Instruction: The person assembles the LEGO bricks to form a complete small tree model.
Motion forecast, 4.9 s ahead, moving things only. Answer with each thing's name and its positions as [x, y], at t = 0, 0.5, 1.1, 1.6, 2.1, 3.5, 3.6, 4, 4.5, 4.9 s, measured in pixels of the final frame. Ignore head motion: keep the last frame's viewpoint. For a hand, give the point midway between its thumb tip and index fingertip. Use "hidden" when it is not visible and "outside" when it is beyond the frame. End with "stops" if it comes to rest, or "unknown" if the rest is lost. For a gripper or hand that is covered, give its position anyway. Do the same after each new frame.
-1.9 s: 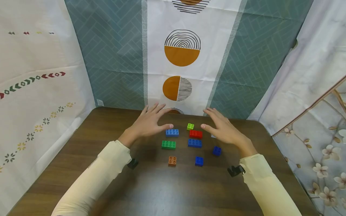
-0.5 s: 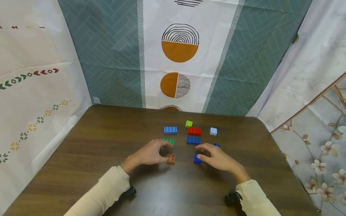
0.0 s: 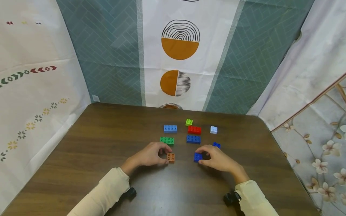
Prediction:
small orange square brick: [171, 158] [172, 158] [178, 157] [177, 157] [180, 161] stops
small dark blue square brick: [198, 157] [196, 156] [187, 153] [182, 154] stops
left hand: [168, 158] [169, 159] [175, 158] stops
right hand: [196, 157] [194, 156] [186, 154] [180, 155] [178, 156] [179, 156] [179, 156] [178, 157] [184, 153] [201, 146]

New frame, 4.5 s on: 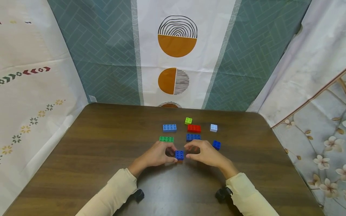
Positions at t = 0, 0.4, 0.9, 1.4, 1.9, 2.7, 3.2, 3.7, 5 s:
small dark blue square brick: [216, 145] [216, 145] [216, 145] [216, 145] [214, 145] [193, 146] [180, 152] stops
right hand: [184, 152] [201, 145] [217, 143] [216, 146] [215, 145] [194, 147] [180, 153] stops

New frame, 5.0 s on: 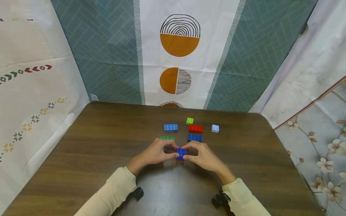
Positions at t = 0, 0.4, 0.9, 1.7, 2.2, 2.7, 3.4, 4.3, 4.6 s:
long green brick: [168, 138] [168, 138] [168, 138] [168, 138] [168, 138] [168, 138] [168, 141] [167, 141] [171, 145]
left hand: [177, 154] [178, 154] [177, 154] [177, 155] [173, 149] [170, 141] [168, 141] [168, 142] [172, 145]

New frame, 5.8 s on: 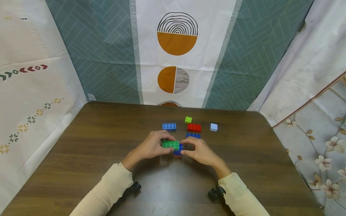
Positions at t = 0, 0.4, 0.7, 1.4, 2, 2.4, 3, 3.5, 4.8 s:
long dark blue brick: [194, 136] [194, 136] [194, 136] [194, 136] [193, 137] [193, 137] [192, 140] [188, 145] [187, 146]
right hand: [179, 149] [178, 149] [178, 149] [189, 138] [190, 137] [189, 138] [188, 139] [183, 145] [181, 146]

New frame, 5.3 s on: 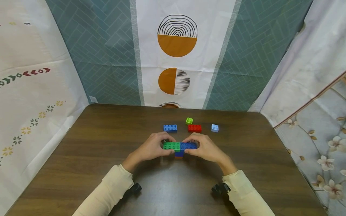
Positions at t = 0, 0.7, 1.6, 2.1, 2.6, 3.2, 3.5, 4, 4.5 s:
long red brick: [195, 128] [195, 128] [194, 128] [192, 130] [185, 134] [179, 142] [177, 144] stops
right hand: [182, 147] [193, 134] [196, 128] [194, 130] [188, 135] [182, 143] [179, 144] stops

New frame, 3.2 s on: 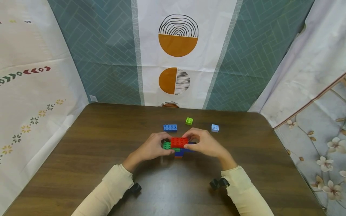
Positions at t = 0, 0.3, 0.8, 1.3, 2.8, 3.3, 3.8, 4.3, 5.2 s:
long green brick: [168, 146] [167, 146] [166, 146] [171, 150] stops
right hand: [182, 143] [179, 144] [178, 145] [178, 145] [181, 145] [198, 126] [211, 120] [214, 127] [206, 129]

